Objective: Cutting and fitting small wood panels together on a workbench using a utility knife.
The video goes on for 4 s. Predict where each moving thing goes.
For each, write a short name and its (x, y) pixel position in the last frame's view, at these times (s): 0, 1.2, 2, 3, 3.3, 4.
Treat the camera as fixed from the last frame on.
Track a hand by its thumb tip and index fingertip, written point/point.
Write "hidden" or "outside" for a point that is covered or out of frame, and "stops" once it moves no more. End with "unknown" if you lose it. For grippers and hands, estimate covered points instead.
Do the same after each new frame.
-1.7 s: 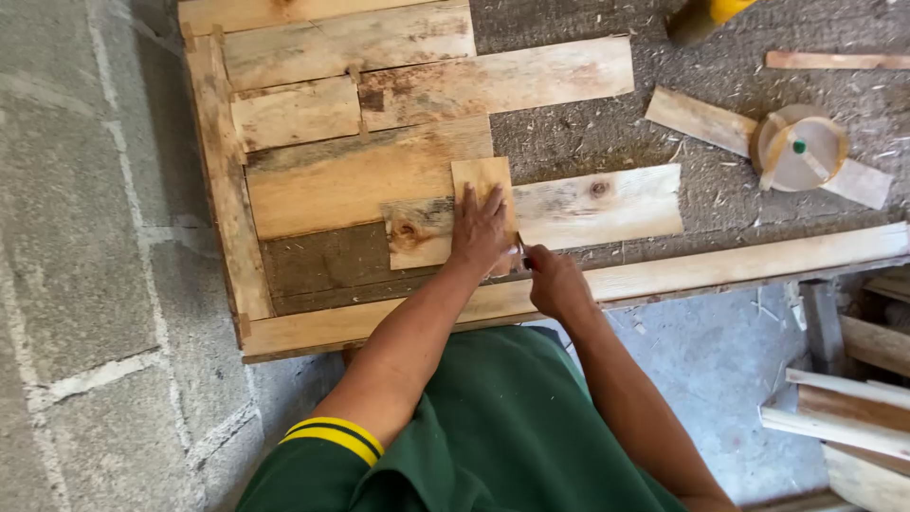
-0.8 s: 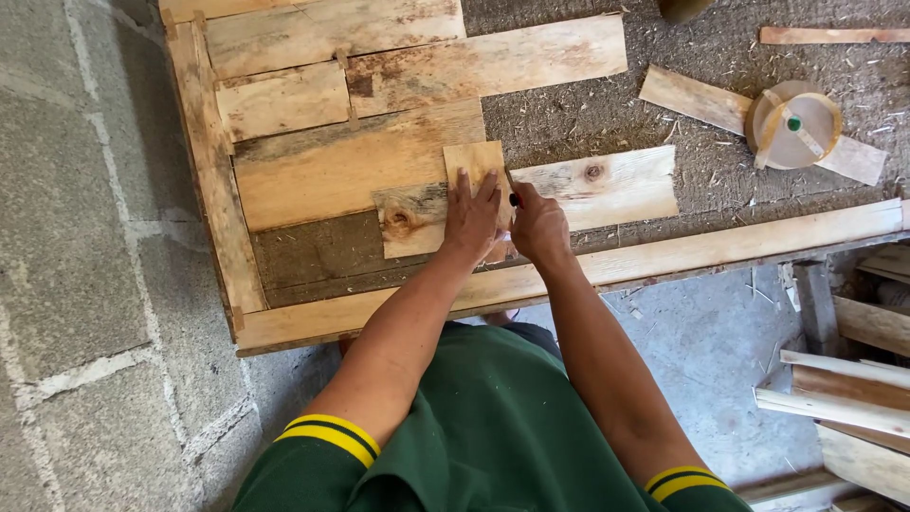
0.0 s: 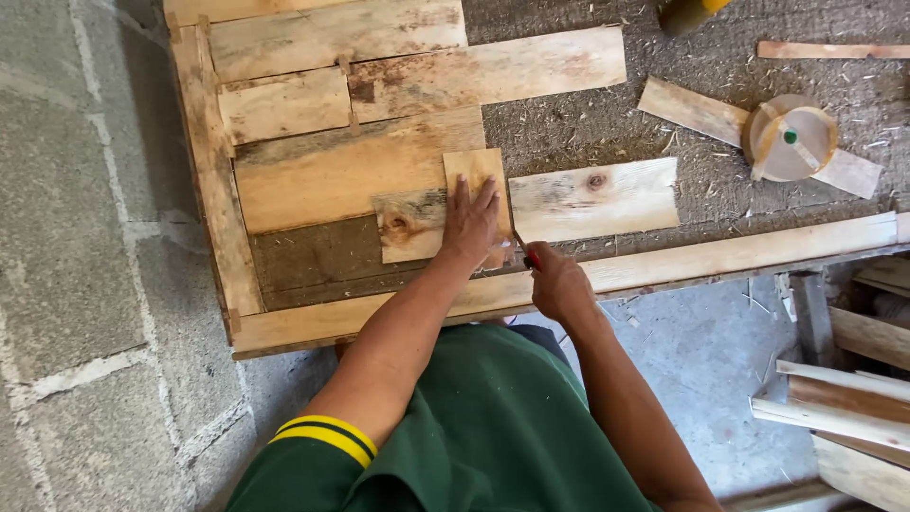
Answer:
red utility knife: (529, 257) (634, 217) (619, 208) (625, 203) (616, 218) (616, 218)
small tan wood piece: (476, 203) (602, 157) (591, 149) stops
knotted wood panel with dark stain: (442, 222) (445, 222) (422, 215) (401, 256) (400, 253) (403, 244)
left hand: (503, 242)/(495, 190) (411, 254)/(417, 260) (385, 243)/(391, 250) (427, 281)/(423, 269) (367, 277)/(347, 256) (363, 271)/(352, 251)
right hand: (537, 273)/(530, 251) (613, 211)/(628, 206) (603, 217)/(636, 194) (609, 224)/(647, 191) (532, 237)/(525, 228) (466, 250)/(452, 228)

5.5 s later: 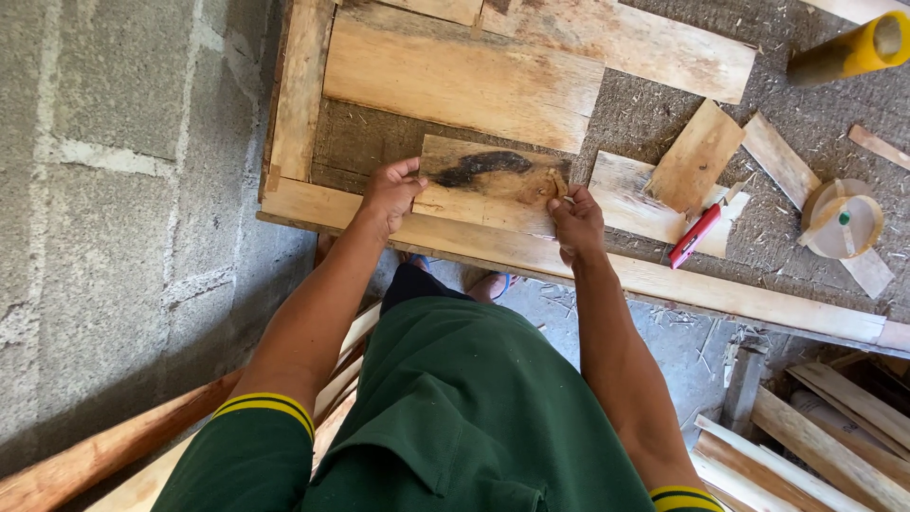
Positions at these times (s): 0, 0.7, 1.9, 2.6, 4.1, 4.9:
knotted wood panel with dark stain: (491, 185) (488, 185) (483, 179) (480, 180) (480, 180) (481, 169)
left hand: (427, 182)/(421, 163) (424, 179)/(419, 163) (426, 173)/(414, 174) (423, 171)/(423, 162) (406, 137)/(410, 145) (444, 196)/(453, 142)
right hand: (550, 201)/(554, 192) (540, 203)/(540, 189) (543, 201)/(552, 206) (542, 209)/(550, 208) (563, 193)/(554, 195) (520, 213)/(533, 153)

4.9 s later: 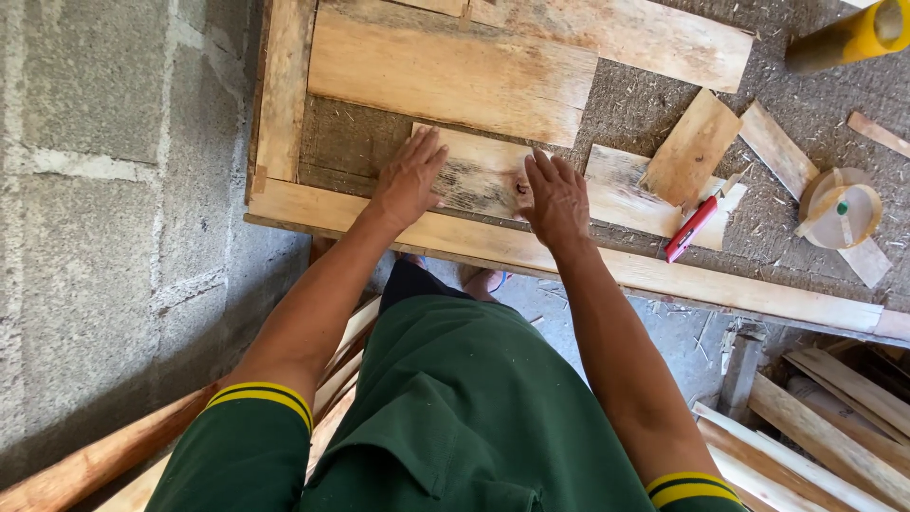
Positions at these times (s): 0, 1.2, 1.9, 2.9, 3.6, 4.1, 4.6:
red utility knife: (694, 226) (694, 226) (701, 221) (538, 191) (488, 167) (487, 177) (506, 225)
left hand: (439, 202)/(446, 146) (491, 216)/(481, 142) (491, 217)/(481, 141) (480, 213)/(476, 141) (474, 209)/(464, 138) stops
right hand: (517, 217)/(530, 155) (534, 214)/(559, 162) (682, 233)/(713, 229) (542, 207)/(543, 182) (495, 200)/(484, 161) (497, 196)/(483, 163) (515, 242)/(503, 216)

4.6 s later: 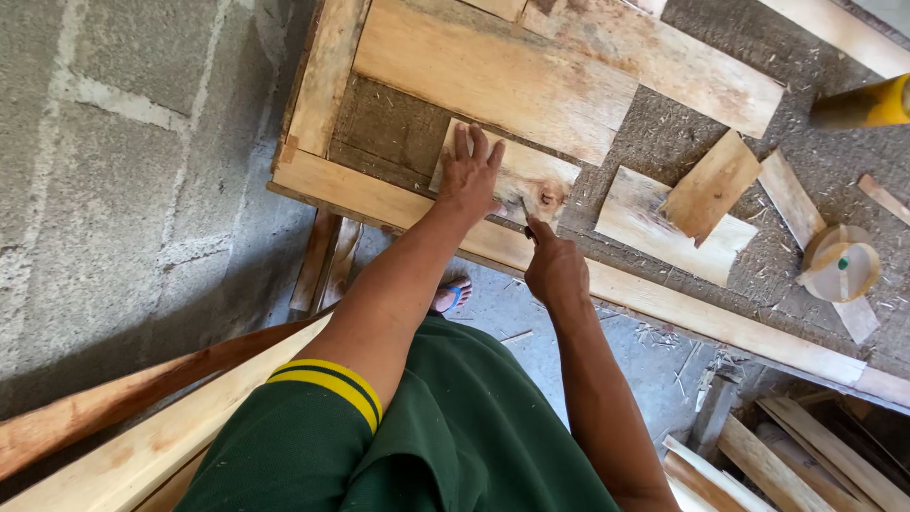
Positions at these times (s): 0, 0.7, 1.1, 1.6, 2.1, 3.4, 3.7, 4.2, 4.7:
red utility knife: (532, 229) (534, 177) (519, 184) (525, 178) (522, 174) (507, 167) (510, 193) (522, 215) (505, 169)
right hand: (538, 247)/(529, 221) (533, 202)/(529, 171) (521, 205)/(519, 176) (527, 198)/(524, 173) (525, 191)/(520, 168) (517, 187)/(507, 166) (520, 206)/(510, 183) (534, 232)/(526, 209) (515, 185)/(510, 157)

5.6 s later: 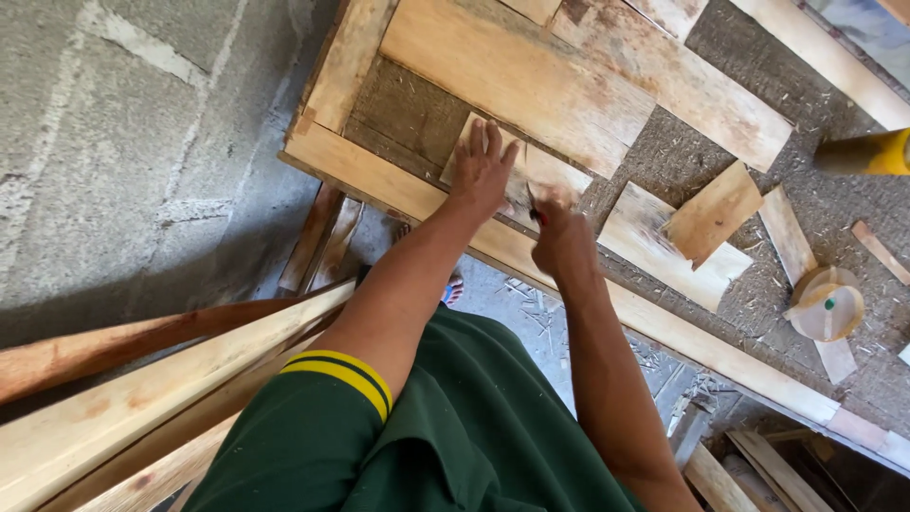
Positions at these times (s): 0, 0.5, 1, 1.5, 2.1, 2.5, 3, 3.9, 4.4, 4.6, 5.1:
red utility knife: (537, 215) (547, 213) (534, 190) (533, 194) (542, 235) (579, 229) (565, 219) (593, 226) (581, 222) (573, 223) (553, 231)
left hand: (501, 208)/(512, 136) (501, 209)/(512, 140) (503, 209)/(512, 136) (506, 215)/(513, 140) (504, 212)/(513, 140) (506, 215)/(530, 148) (505, 218)/(526, 152) (468, 173)/(474, 151) (512, 215)/(537, 173) (512, 215)/(535, 176) (501, 212)/(530, 166)
right hand: (547, 231)/(536, 205) (551, 231)/(549, 207) (539, 211)/(536, 181) (540, 212)/(533, 186) (546, 259)/(545, 230) (557, 242)/(574, 248) (549, 239)/(566, 240) (564, 243)/(582, 246) (555, 239)/(577, 242) (554, 240)/(573, 242) (550, 246)/(556, 223)

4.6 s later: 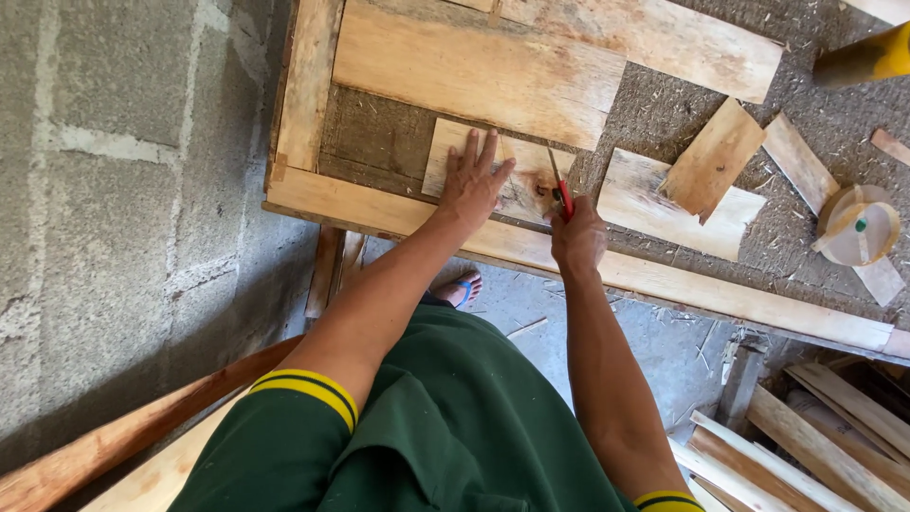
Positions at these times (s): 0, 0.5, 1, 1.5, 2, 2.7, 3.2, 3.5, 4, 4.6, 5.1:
red utility knife: (563, 195) (541, 209) (520, 196) (522, 206) (538, 232) (522, 204) (529, 222) (535, 238) (580, 198) (556, 185) (481, 148)
knotted wood panel with dark stain: (498, 172) (498, 172) (498, 172) (498, 172) (498, 172) (498, 172) (498, 172) (498, 172) (497, 171) (480, 170) (395, 143)
left hand: (499, 200)/(514, 156) (488, 200)/(506, 147) (489, 197)/(505, 145) (473, 175)/(506, 142) (486, 192)/(504, 145) (480, 188)/(505, 145) (482, 180)/(503, 138) (488, 188)/(505, 142) (492, 196)/(497, 136) (400, 160)/(405, 155) (317, 135)/(308, 124)
right hand: (548, 216)/(568, 214) (541, 225)/(544, 200) (527, 212)/(521, 190) (536, 230)/(520, 199) (548, 252)/(539, 227) (536, 223)/(524, 195) (543, 247)/(526, 217) (549, 264)/(536, 234) (571, 215)/(582, 208) (537, 206)/(553, 204) (464, 174)/(480, 171)

